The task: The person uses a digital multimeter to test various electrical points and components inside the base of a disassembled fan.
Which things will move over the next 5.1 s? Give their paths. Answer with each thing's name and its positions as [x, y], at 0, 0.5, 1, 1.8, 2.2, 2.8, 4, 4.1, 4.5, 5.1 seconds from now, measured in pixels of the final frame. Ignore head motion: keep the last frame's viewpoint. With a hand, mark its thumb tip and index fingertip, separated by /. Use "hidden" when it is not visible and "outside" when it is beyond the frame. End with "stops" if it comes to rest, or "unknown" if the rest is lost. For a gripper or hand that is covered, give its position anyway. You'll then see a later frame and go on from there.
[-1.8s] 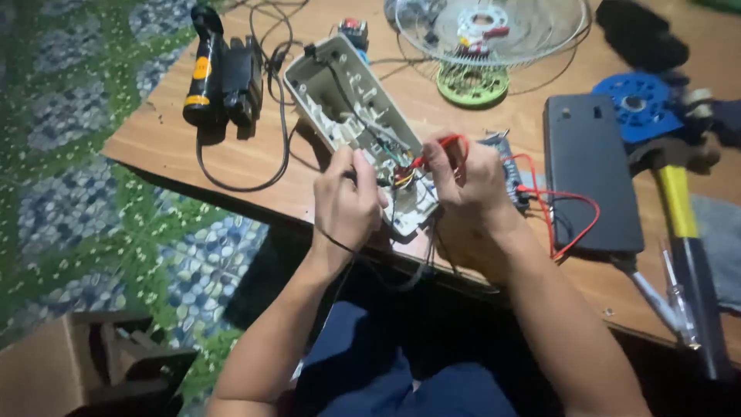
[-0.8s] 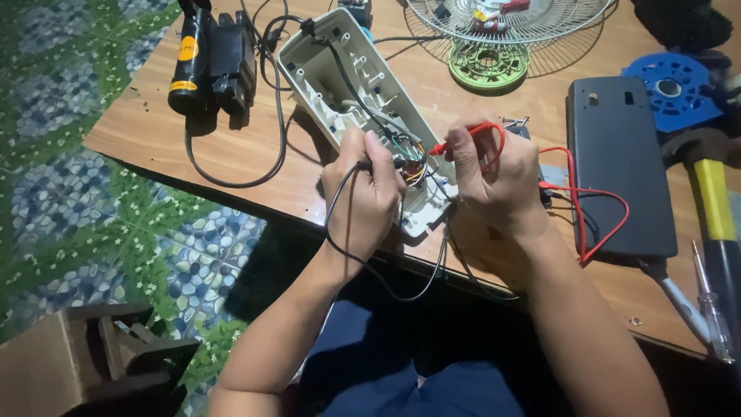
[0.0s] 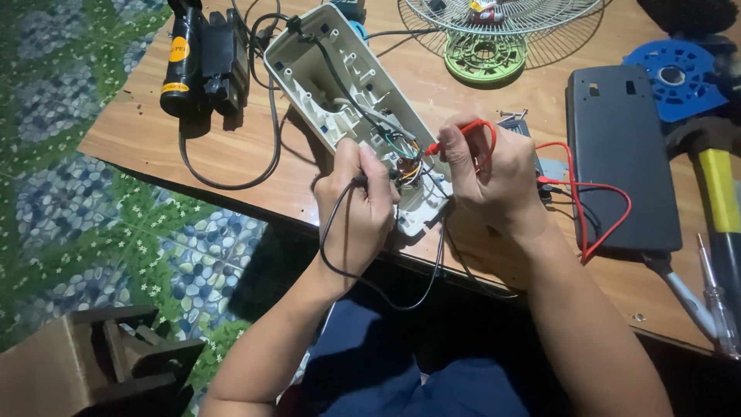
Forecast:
right hand: [451, 136]/[442, 133] [450, 133]/[439, 134] [451, 133]/[441, 136] [451, 134]/[440, 139] [445, 135]/[441, 144] [443, 137]/[436, 142] [456, 136]/[448, 147] stops

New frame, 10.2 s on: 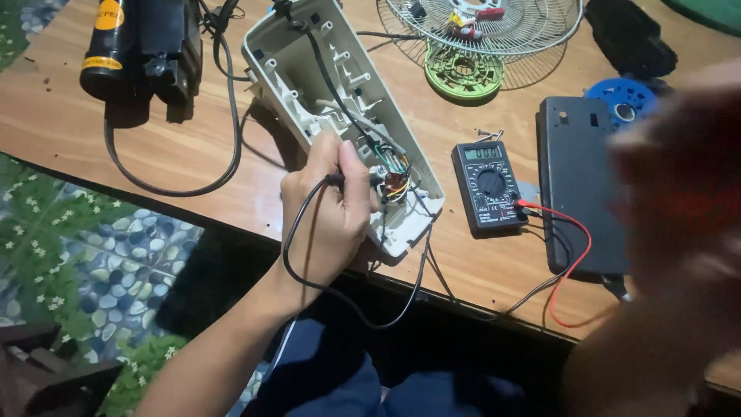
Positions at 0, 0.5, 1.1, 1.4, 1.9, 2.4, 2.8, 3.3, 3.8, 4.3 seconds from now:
red multimeter probe: hidden [451, 174] [423, 173] [424, 171] [421, 176] stops
right hand: [656, 179]/[660, 155] [459, 161]/[441, 152] [433, 178]/[428, 163] [433, 178]/[427, 163] [433, 178]/[428, 170] [434, 176]/[428, 170] [439, 171]/[426, 170] [438, 169]/[424, 169] [435, 169]/[422, 171] [432, 173]/[420, 171]

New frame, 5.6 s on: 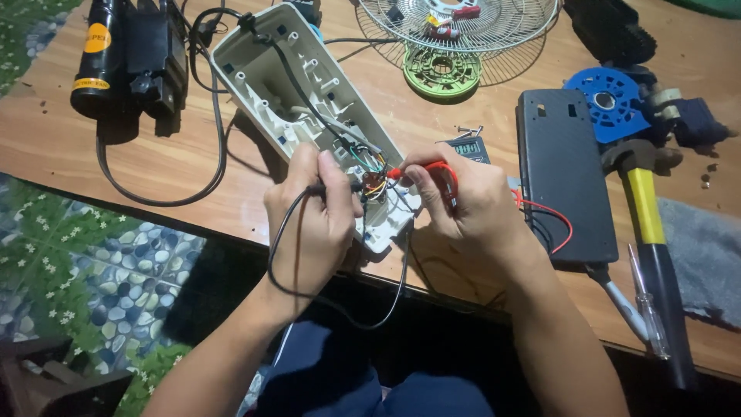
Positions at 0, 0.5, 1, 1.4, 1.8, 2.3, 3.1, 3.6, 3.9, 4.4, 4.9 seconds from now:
red multimeter probe: [401, 171] [402, 171] [400, 172] [401, 172] [400, 175] [398, 173] [397, 176] [399, 175] [398, 176] [397, 176] [420, 201]
right hand: [413, 168]/[404, 170] [413, 167]/[403, 171] [412, 168]/[401, 170] [412, 166]/[402, 170] [409, 170]/[401, 172] [409, 167]/[401, 170] [408, 172]/[400, 177] [409, 170]/[399, 174] [409, 172]/[399, 175] [410, 171]/[400, 175] [401, 187]/[389, 182]

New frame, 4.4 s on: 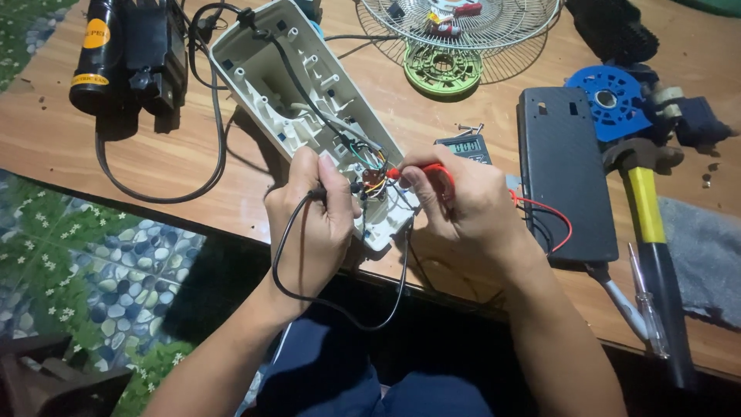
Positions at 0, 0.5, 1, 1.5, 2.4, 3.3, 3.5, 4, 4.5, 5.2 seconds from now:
red multimeter probe: [398, 173] [422, 198] [490, 167] [427, 216] [392, 218] [376, 195] [375, 182] [382, 188] [389, 202] [398, 202]
black multimeter probe: [337, 191] [342, 191] [342, 188] [335, 191] [332, 195] [321, 164] [314, 151] [323, 162] [328, 170] [325, 167]
left hand: [330, 152]/[345, 186] [338, 154]/[347, 190] [337, 154]/[347, 185] [326, 155]/[341, 189] [324, 157]/[341, 190] [314, 131]/[325, 168] [306, 119]/[321, 158] [320, 139]/[322, 154] [326, 148]/[327, 163] [322, 145]/[324, 163]
right hand: [411, 168]/[401, 171] [402, 183]/[390, 178] [532, 173]/[512, 163] [438, 221]/[431, 210] [407, 229]/[399, 221] [391, 214]/[381, 201] [389, 200]/[380, 187] [396, 214]/[393, 198] [402, 227]/[401, 210] [413, 227]/[410, 211]

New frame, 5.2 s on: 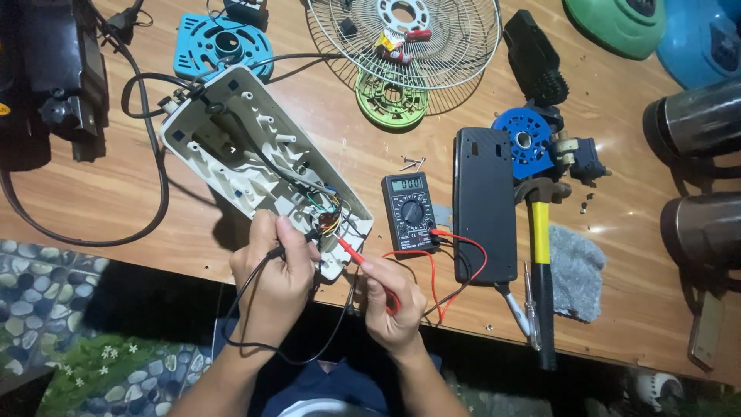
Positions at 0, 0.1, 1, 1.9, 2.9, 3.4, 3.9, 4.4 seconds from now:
red multimeter probe: [353, 254] [351, 251] [358, 238] [356, 238] [360, 239] [361, 239] [347, 247] [358, 252]
black multimeter probe: [294, 243] [293, 244] [290, 248] [295, 250] [294, 250] [283, 263] [306, 277] [322, 300]
left hand: [290, 220]/[293, 237] [289, 220]/[293, 238] [282, 219]/[297, 248] [284, 221]/[300, 250] [285, 223]/[301, 251] [269, 248]/[294, 256] [307, 258]/[313, 252] [274, 282]/[322, 289]
right hand: [366, 277]/[364, 264] [367, 276]/[364, 264] [374, 258]/[363, 246] [372, 262]/[362, 248] [394, 272]/[365, 248] [400, 270]/[367, 244] [371, 272]/[358, 255] [365, 277]/[357, 263]

